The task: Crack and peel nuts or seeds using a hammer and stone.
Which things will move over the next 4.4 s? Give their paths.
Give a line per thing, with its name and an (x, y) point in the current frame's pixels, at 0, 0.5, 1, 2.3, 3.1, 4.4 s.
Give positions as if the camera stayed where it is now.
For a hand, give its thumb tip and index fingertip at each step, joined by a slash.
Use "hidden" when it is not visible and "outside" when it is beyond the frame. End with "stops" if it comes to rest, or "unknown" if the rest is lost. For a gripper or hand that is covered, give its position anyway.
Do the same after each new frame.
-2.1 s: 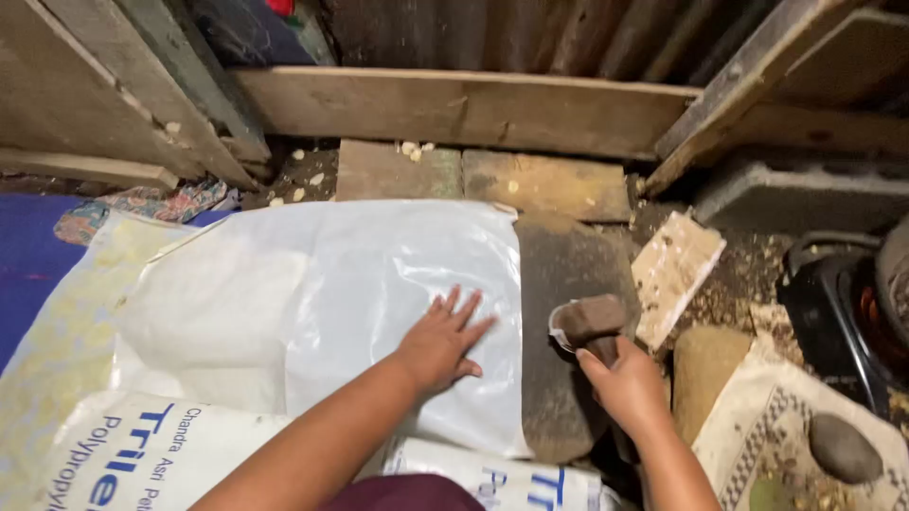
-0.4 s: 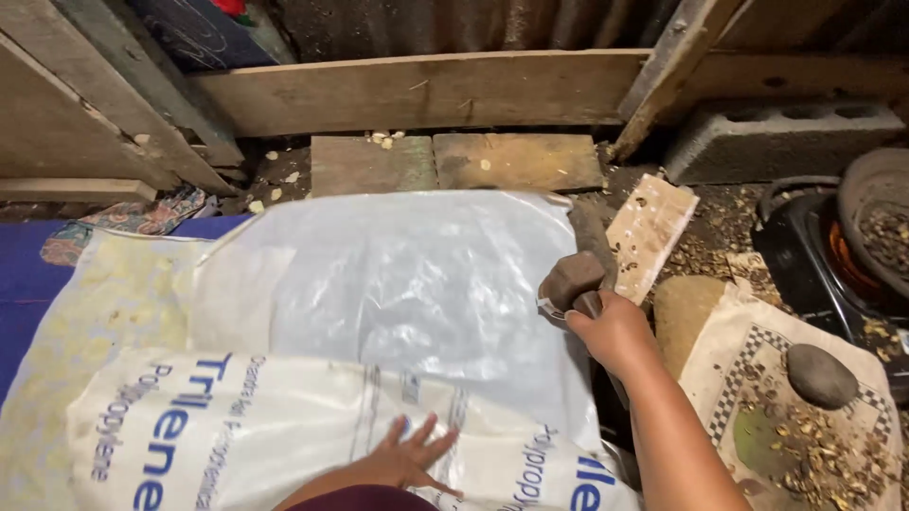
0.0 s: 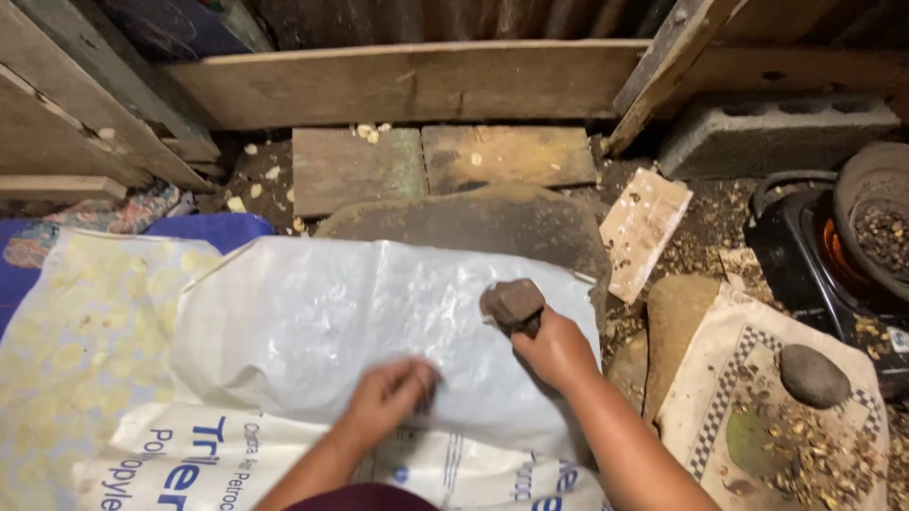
short sledge hammer with brown handle: (518, 312) (494, 298) (538, 308) stops
plain white plastic sheet: (391, 334) (835, 334) stops
left hand: (425, 376)/(438, 382) (374, 352)/(362, 306) (465, 329)/(495, 297) (763, 457)/(785, 437) (768, 457)/(794, 436) (767, 457)/(764, 426)
right hand: (519, 340)/(533, 326) (486, 338)/(511, 312) outside outside outside outside/(886, 425)

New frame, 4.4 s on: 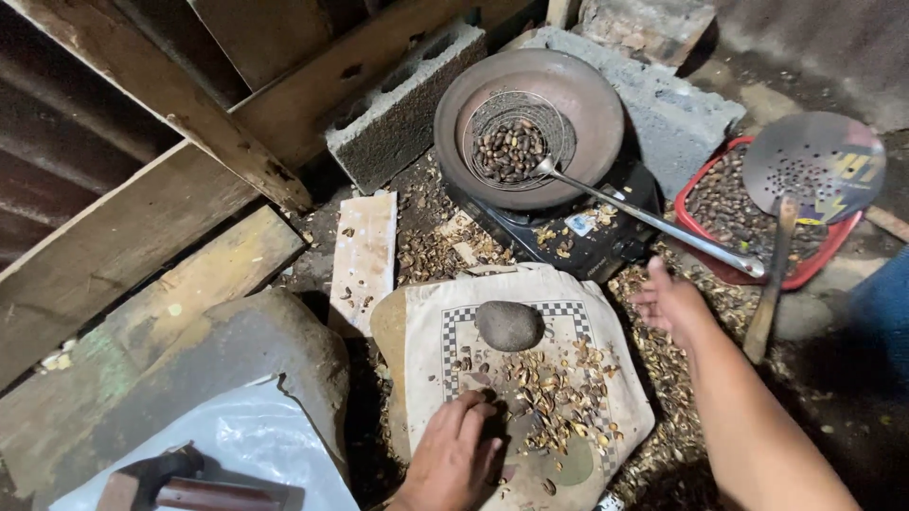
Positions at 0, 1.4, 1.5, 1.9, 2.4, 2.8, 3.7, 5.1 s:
rounded gray stone: (508, 325) (508, 325) (508, 325) (508, 325) (508, 325) (508, 325) (508, 325) (573, 369)
black stove knob: (629, 250) (642, 251) (642, 252) (637, 250) (629, 270) stops
handful of roasted seeds with pale kernels: hidden hidden hidden hidden hidden hidden (508, 151) (523, 382)
left hand: (500, 440)/(489, 410) (488, 475)/(487, 427) (489, 476)/(488, 427) (489, 480)/(482, 428) (549, 505)/(567, 444) (554, 464)/(560, 458) (433, 349)/(443, 333) (536, 393)/(525, 380)
right hand: (658, 262)/(640, 288) (651, 246)/(648, 252) (649, 247)/(646, 251) (638, 262)/(649, 246) (682, 235)/(671, 225) (696, 230)/(677, 223) (510, 153)/(510, 151) (564, 384)/(560, 350)

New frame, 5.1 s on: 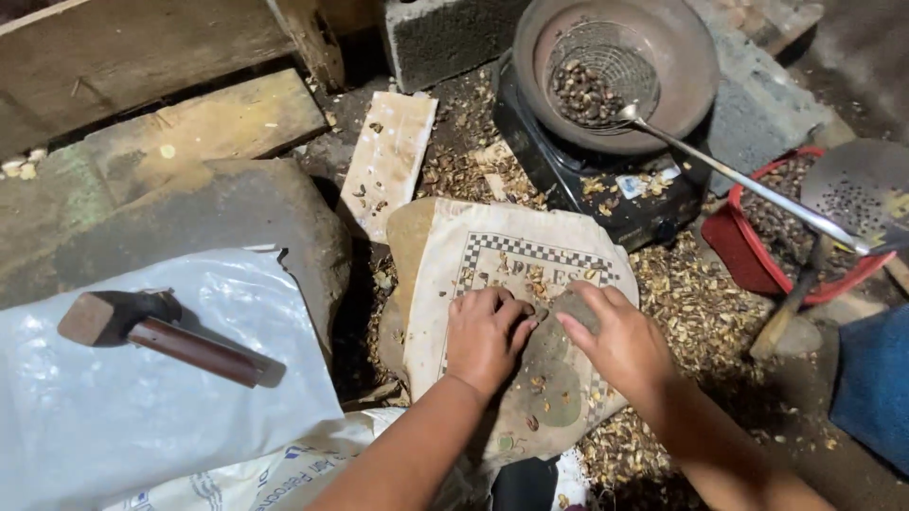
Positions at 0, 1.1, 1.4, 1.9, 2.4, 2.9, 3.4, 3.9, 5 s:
rounded gray stone: (577, 311) (550, 297) (543, 310) (533, 287) (506, 297) (502, 292) (501, 307) (492, 286) (487, 277)
handful of roasted seeds with pale kernels: (523, 312) (493, 308) (503, 304) (496, 313) (491, 316) (485, 320) (464, 314) (487, 321) (487, 321)
left hand: (533, 325)/(526, 311) (496, 315)/(492, 307) (511, 317)/(497, 305) (480, 319)/(477, 311) (470, 319)/(470, 300) (487, 316)/(469, 290) (468, 307)/(461, 300) (449, 310)/(455, 296) (460, 318)/(440, 277)
right hand: (564, 323)/(568, 291) (544, 308)/(547, 276) (531, 322)/(534, 295) (527, 301)/(530, 273) (491, 311)/(495, 276) (491, 305)/(495, 269) (493, 323)/(488, 295) (483, 293)/(486, 267) (471, 293)/(466, 263)

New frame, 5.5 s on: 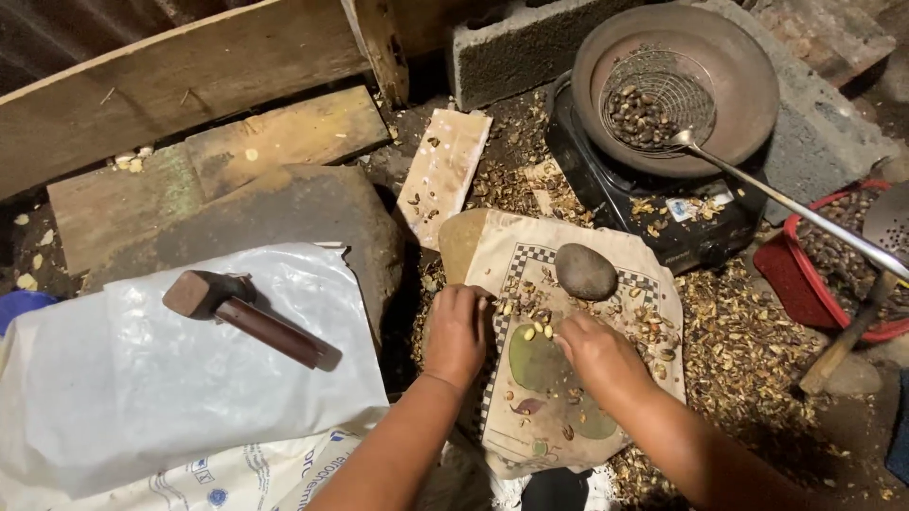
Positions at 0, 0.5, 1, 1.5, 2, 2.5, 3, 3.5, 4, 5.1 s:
short sledge hammer with brown handle: (234, 311) (234, 311) (234, 311) (234, 311) (234, 311) (221, 324) (265, 280) (230, 275) (200, 250) (194, 265)
handful of roasted seeds with pale kernels: (535, 328) (535, 328) (517, 324) (526, 321) (486, 318) hidden hidden hidden (43, 322) outside
left hand: (486, 303)/(486, 299) (506, 314)/(507, 304) (500, 328)/(498, 322) (501, 313)/(510, 307) (501, 293)/(514, 294) (165, 300)/(191, 294) (215, 312)/(214, 286) (204, 301)/(197, 292) (218, 295)/(216, 293) (173, 316)/(161, 314)
right hand: (558, 340)/(566, 340) (573, 318)/(551, 308) (544, 335)/(542, 326) (540, 340)/(529, 331) (573, 310)/(555, 282) (269, 336)/(290, 295) (294, 303)/(317, 280) (264, 300)/(292, 274) (225, 277)/(274, 262) (235, 289)/(258, 269)

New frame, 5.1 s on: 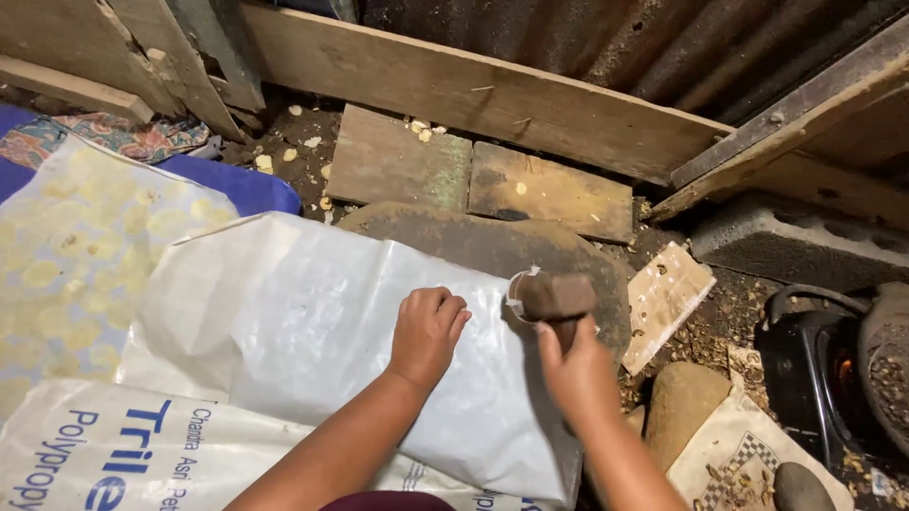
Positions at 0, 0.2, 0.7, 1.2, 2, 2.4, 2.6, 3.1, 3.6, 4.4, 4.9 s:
short sledge hammer with brown handle: (554, 304) (537, 298) (609, 243) (533, 275) (532, 289) (514, 286) (510, 275) (469, 286) (529, 253) (478, 258) (452, 284)
handful of roasted seeds with pale kernels: (469, 315) (464, 315) (492, 299) hidden hidden hidden hidden (500, 296) stops
left hand: (465, 314)/(462, 308) (466, 316)/(462, 308) (493, 304)/(485, 297) (456, 318)/(465, 298) (458, 334)/(445, 300) (431, 319)/(434, 312) (443, 296)/(436, 290) (415, 312)/(417, 305) (431, 292)/(431, 259) (399, 310)/(406, 291) (398, 311)/(406, 292)
right hand: (545, 332)/(558, 321) (528, 324)/(556, 321) (589, 280)/(599, 287) (535, 303)/(546, 318) (518, 314)/(545, 316) (503, 314)/(536, 304) (505, 305)/(531, 309) (469, 317)/(496, 312) (508, 293)/(520, 313) (478, 287)/(510, 285) (451, 309)/(480, 312)

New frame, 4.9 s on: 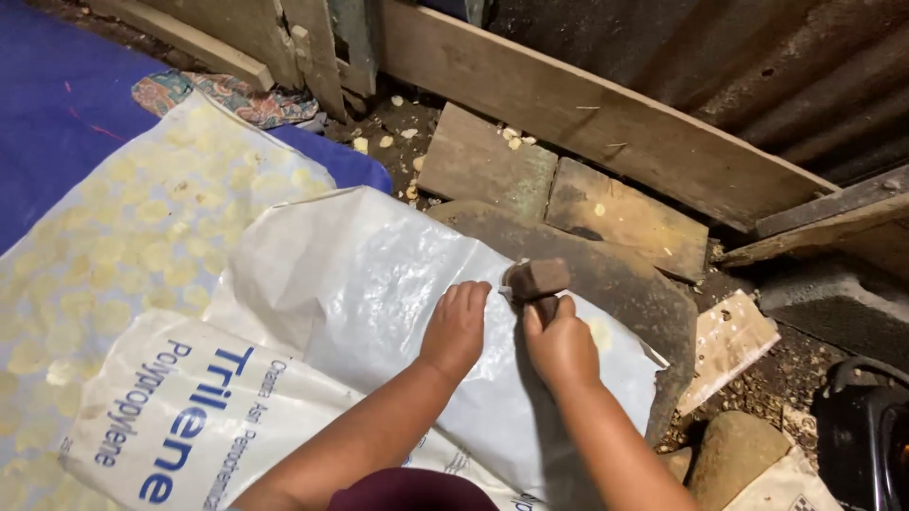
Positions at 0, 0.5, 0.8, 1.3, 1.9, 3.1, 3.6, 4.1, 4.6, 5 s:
short sledge hammer with brown handle: (540, 287) (539, 319) (526, 381) (535, 400) stops
left hand: (481, 303)/(491, 286) (472, 290)/(483, 275) (467, 262)/(469, 244) (411, 261)/(405, 228) (713, 334)/(731, 306) outside outside outside outside outside
right hand: (528, 311)/(553, 319) (528, 348)/(552, 346) (513, 411)/(535, 386) outside outside outside outside outside outside outside

